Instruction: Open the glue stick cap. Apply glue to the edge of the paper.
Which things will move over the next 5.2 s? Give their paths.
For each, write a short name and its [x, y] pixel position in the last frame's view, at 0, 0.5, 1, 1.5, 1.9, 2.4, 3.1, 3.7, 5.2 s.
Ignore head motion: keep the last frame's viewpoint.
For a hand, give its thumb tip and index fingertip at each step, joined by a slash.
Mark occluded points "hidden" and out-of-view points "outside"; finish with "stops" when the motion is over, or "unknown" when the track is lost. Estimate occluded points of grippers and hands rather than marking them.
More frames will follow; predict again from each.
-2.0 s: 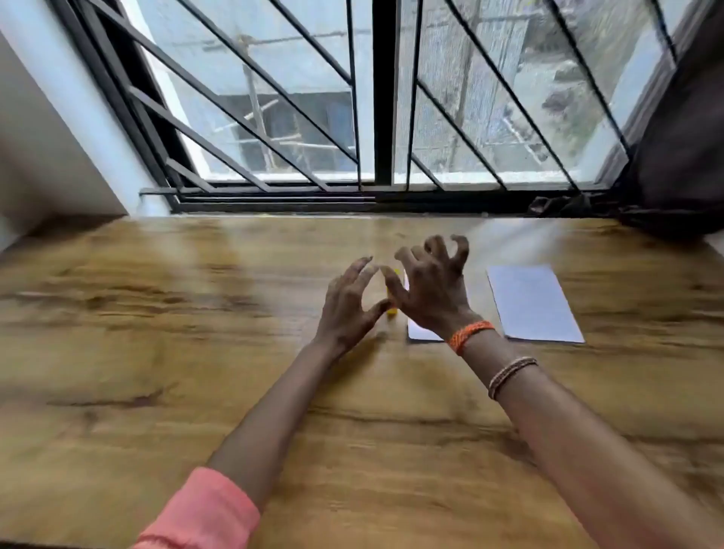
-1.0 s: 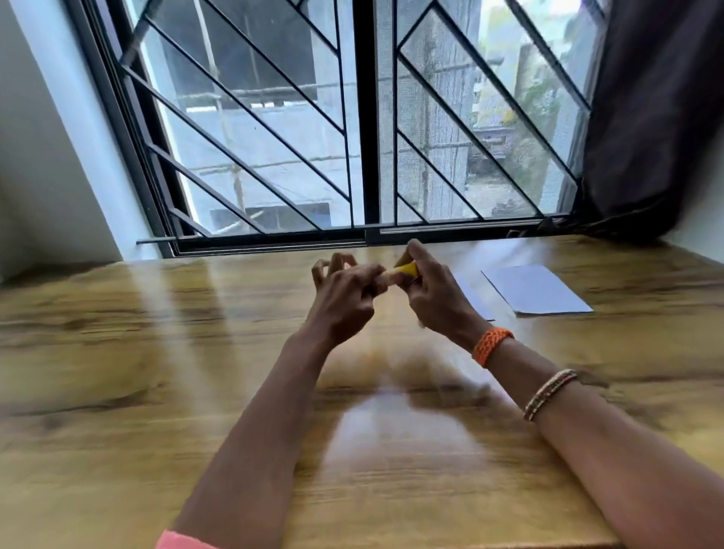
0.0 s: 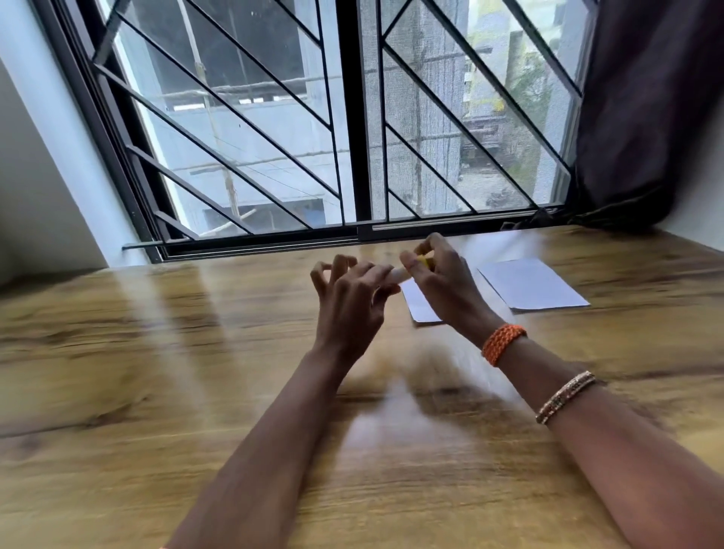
white glue stick with yellow base: [393, 277] [390, 269] [379, 284] [374, 293] [372, 288] [358, 286] [327, 273] [343, 272] [360, 260]
yellow glue stick cap: [423, 263] [416, 265] [400, 278] [396, 290] [394, 282] [410, 261] [358, 314] [344, 335] [345, 345]
left hand: [391, 287]/[393, 270] [378, 276]/[386, 257] [377, 285]/[386, 272] [373, 297]/[371, 285] [374, 287]/[382, 277] [345, 277]/[357, 298] [333, 275]/[332, 268] [352, 273]/[352, 275] [359, 250]/[367, 262]
right hand: [403, 250]/[414, 262] [410, 267]/[412, 262] [401, 281]/[395, 273] [382, 278]/[392, 287] [396, 281]/[389, 279] [410, 273]/[399, 253] [342, 320]/[345, 308] [341, 339]/[337, 295] [375, 280]/[380, 258]

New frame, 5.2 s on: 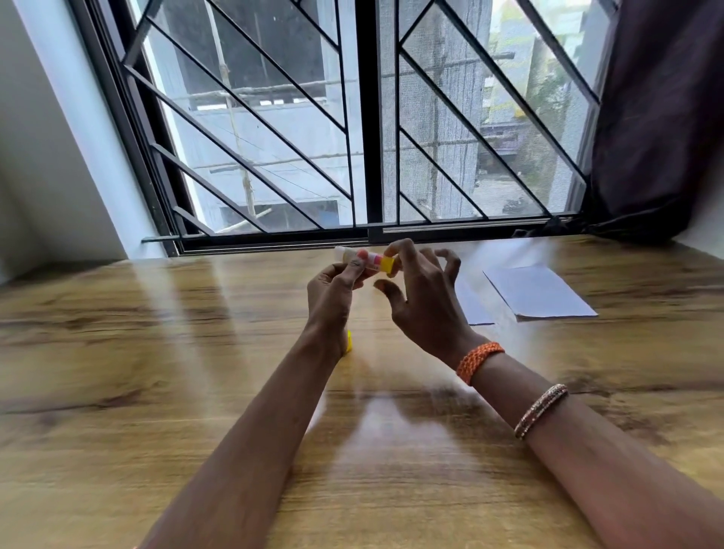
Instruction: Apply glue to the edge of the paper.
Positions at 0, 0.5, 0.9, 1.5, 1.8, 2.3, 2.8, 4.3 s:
left hand: [365, 250]/[372, 262] [372, 260]/[373, 262] [372, 260]/[371, 257] [372, 258]/[372, 258] [376, 262]/[379, 256] [372, 258]/[371, 256] [373, 253]/[371, 251] [373, 260]/[376, 256]
right hand: [379, 280]/[386, 259] [388, 260]/[387, 271] [392, 270]/[394, 261] [384, 278]/[392, 261] [401, 251]/[391, 283] [387, 267]/[392, 265] [384, 254]/[393, 250] [395, 253]/[385, 276]

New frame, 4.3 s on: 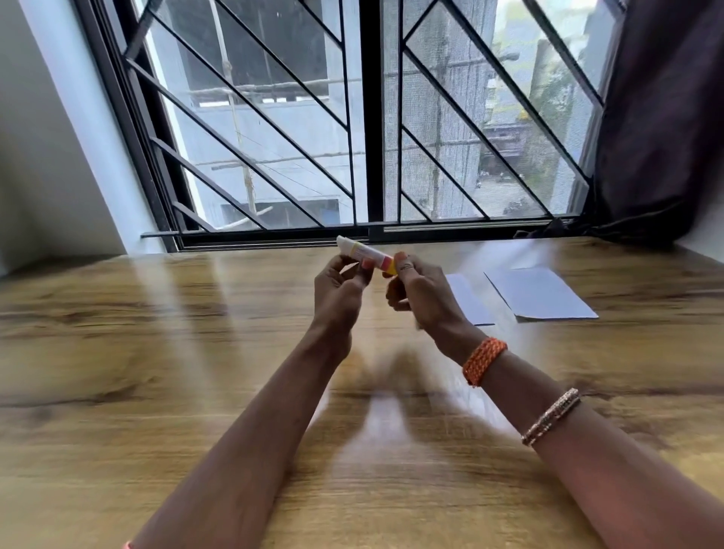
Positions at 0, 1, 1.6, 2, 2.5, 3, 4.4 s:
right hand: [395, 252]/[385, 275] [387, 265]/[399, 263] [386, 274]/[385, 262] [395, 254]/[403, 244] [399, 269]/[389, 251] [403, 251]/[399, 266] [401, 242]/[397, 282]

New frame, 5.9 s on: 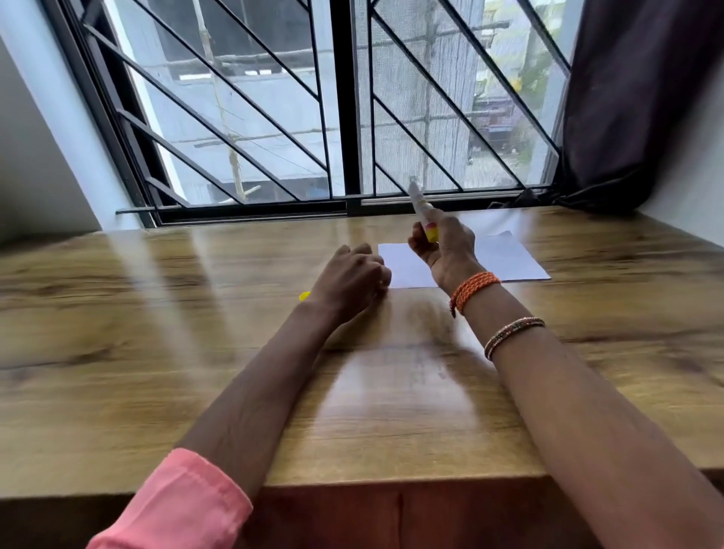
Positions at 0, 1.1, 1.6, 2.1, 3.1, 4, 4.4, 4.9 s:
white glue stick with yellow base: [424, 213] [434, 211] [432, 212] [432, 228] [420, 245] [383, 256] [372, 259] [374, 259]
white paper sheet: [412, 265] [419, 285] [417, 283] [408, 281] [405, 310] stops
left hand: [382, 280]/[388, 284] [400, 256]/[389, 259] [422, 296]/[403, 273] [405, 293]/[358, 278] [367, 293]/[350, 278] [350, 315]/[355, 299] stops
right hand: [412, 198]/[428, 219] [426, 207]/[430, 217] [423, 206]/[433, 214] [424, 223]/[429, 230] [409, 235]/[408, 246] [372, 271]/[373, 265] [363, 274]/[364, 268] [365, 276]/[366, 270]

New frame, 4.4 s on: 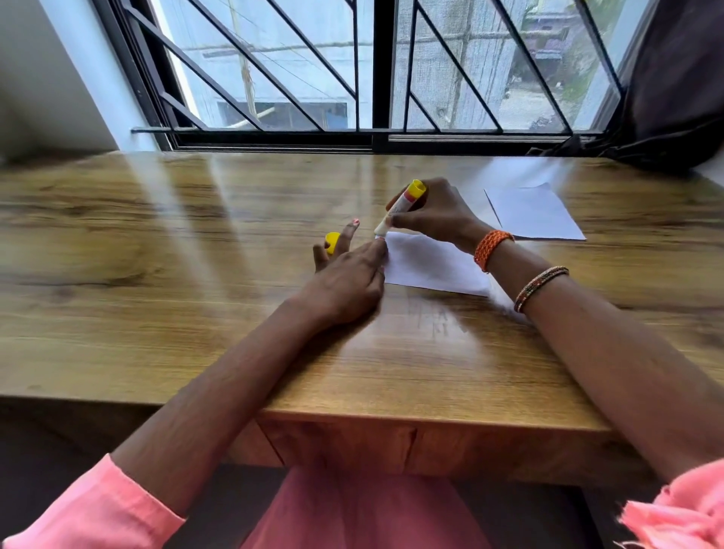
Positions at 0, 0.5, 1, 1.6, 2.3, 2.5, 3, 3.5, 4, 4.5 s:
white glue stick with yellow base: [402, 206] [404, 206] [434, 210] [467, 216] [510, 221] [517, 222] [517, 226] [518, 223] [522, 248] [529, 269]
left hand: [375, 262]/[382, 241] [375, 261]/[382, 242] [378, 262]/[383, 244] [378, 262]/[388, 238] [380, 262]/[388, 244] [376, 261]/[389, 243] [462, 259]/[470, 249] [462, 258]/[464, 249] [456, 260]/[465, 245] [456, 260]/[466, 238]
right hand: [391, 221]/[392, 215] [393, 223]/[394, 216] [425, 227]/[422, 220] [458, 232]/[455, 225] [496, 236]/[495, 227] [500, 239]/[503, 228] [500, 241]/[501, 231] [499, 240]/[501, 233] [499, 265]/[503, 257] [505, 292]/[508, 285]

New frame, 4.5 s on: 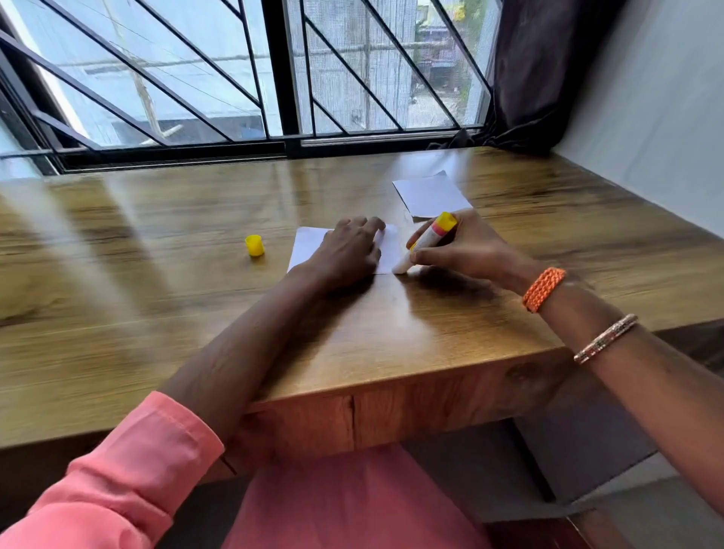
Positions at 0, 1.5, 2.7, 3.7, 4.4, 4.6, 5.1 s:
white glue stick with yellow base: [428, 240] [382, 189] [367, 202] [377, 245] [389, 195] [394, 183] [413, 195]
white paper sheet: [346, 250] [321, 246] [322, 248] [322, 248] [316, 255] [330, 230] [339, 238]
left hand: [372, 245]/[378, 224] [317, 226]/[313, 198] [328, 236]/[338, 218] [329, 237]/[338, 220] [322, 216]/[319, 216] [307, 195]/[308, 197] [285, 210]/[280, 198]
right hand: [413, 263]/[412, 256] [373, 201]/[372, 203] [359, 214]/[354, 215] [361, 260]/[363, 259] [375, 197]/[379, 197] [381, 181]/[384, 181] [396, 204]/[399, 200]

